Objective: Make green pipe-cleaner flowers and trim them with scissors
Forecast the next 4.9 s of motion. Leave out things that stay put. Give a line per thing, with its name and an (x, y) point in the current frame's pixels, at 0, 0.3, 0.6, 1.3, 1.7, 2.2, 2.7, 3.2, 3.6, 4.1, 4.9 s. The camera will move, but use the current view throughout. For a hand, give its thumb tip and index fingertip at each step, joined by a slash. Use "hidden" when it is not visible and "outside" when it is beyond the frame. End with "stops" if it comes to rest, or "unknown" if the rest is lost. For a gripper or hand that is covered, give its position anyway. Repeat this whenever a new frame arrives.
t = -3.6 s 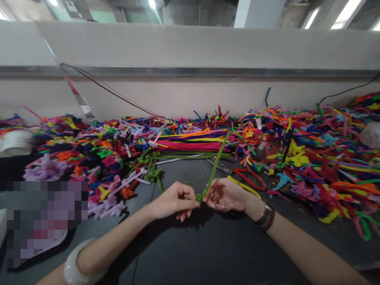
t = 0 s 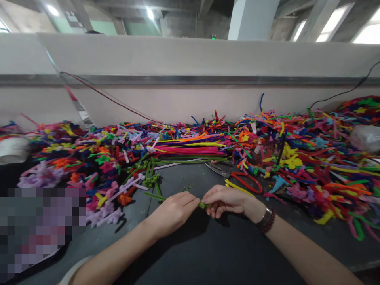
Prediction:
green pipe cleaner with looped petals: (201, 204) (198, 194) (198, 192) (197, 195) (195, 193) (200, 203) (197, 200) (194, 193) (197, 197) stops
left hand: (196, 206)/(200, 208) (199, 197)/(197, 211) (199, 196)/(197, 210) (199, 198)/(199, 212) (197, 196)/(197, 209) (194, 205)/(201, 202) (193, 201)/(194, 209) (194, 196)/(191, 209) (194, 200)/(197, 203) (193, 198)/(195, 204) (189, 200)/(196, 199)
right hand: (202, 202)/(204, 209) (201, 189)/(202, 194) (202, 189)/(203, 195) (202, 192)/(203, 194) (200, 190)/(202, 193) (202, 202)/(202, 206) (198, 200)/(200, 205) (197, 199)/(196, 202) (200, 201)/(200, 206) (197, 198)/(196, 202) (198, 197)/(199, 203)

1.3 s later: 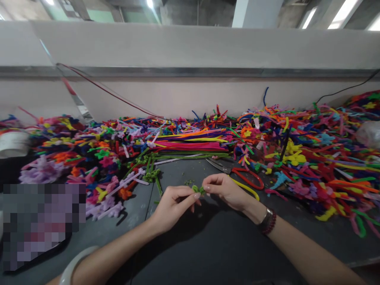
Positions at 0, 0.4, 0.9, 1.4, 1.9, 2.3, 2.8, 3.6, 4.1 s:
green pipe cleaner with looped petals: (198, 190) (196, 188) (200, 198) (198, 195) (194, 188) (198, 193) (197, 191) (197, 193) (195, 186)
left hand: (199, 193)/(200, 207) (197, 191)/(197, 204) (194, 201)/(201, 197) (194, 196)/(194, 204) (195, 191)/(191, 204) (194, 195)/(197, 198) (194, 194)/(196, 199) (190, 195)/(197, 194) (195, 189)/(193, 202)
right hand: (203, 188)/(203, 190) (201, 186)/(203, 188) (202, 197)/(202, 201) (198, 195)/(200, 200) (198, 194)/(197, 197) (201, 196)/(201, 202) (198, 193)/(197, 197) (199, 192)/(199, 198) (199, 192)/(195, 195)

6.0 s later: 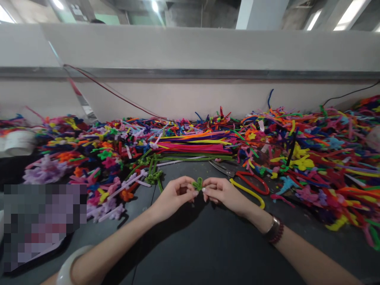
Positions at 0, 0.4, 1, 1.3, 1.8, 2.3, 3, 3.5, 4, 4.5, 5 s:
green pipe cleaner with looped petals: (198, 186) (200, 191) (201, 194) (203, 193) (197, 202) (197, 194) (200, 188) (199, 189) (200, 194) (201, 196) (203, 203)
left hand: (200, 193)/(197, 186) (200, 191)/(197, 195) (199, 193)/(195, 205) (199, 191)/(196, 203) (198, 190)/(194, 201) (193, 181)/(189, 193) (199, 191)/(199, 195) (198, 189)/(199, 194) (201, 199)/(197, 207) (201, 202)/(196, 209) (204, 209)/(198, 216)
right hand: (202, 190)/(201, 191) (201, 191)/(206, 196) (199, 192)/(207, 197) (201, 189)/(208, 196) (197, 201)/(203, 206) (201, 192)/(197, 188) (203, 188)/(201, 186) (202, 188)/(202, 188) (201, 193)/(206, 196) (211, 193)/(207, 200) (210, 197)/(210, 204)

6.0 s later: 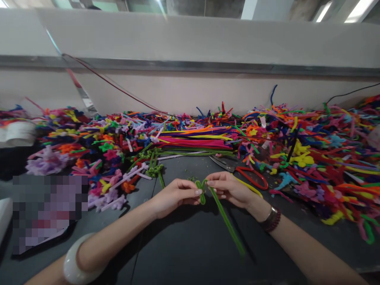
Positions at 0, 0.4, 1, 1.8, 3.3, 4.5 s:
right hand: (207, 184)/(206, 185) (204, 186)/(205, 186) (202, 185)/(205, 184) (203, 189)/(206, 197) (203, 196)/(204, 199) (202, 187)/(201, 189)

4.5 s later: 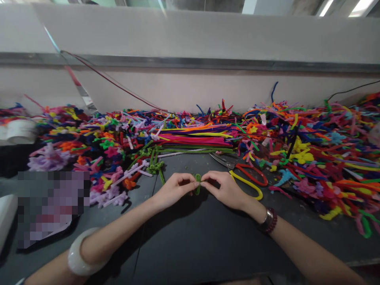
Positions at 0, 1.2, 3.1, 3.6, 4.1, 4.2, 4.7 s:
green pipe cleaner with looped petals: (198, 184) (203, 195) (201, 175) (201, 175) (202, 173) (201, 176) (199, 177)
left hand: (200, 184)/(199, 190) (203, 197)/(197, 203) unknown

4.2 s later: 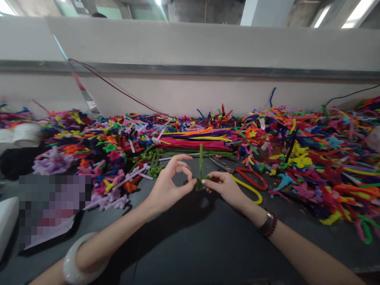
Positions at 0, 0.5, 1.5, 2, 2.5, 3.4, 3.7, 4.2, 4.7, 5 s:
left hand: (196, 179)/(192, 158) (191, 175)/(183, 152) (196, 181)/(194, 183) (196, 181)/(194, 183) (198, 183)/(196, 179) (198, 183)/(198, 185) (199, 187)/(199, 192) (198, 185)/(197, 189) (199, 187)/(198, 192) (198, 189)/(196, 187)

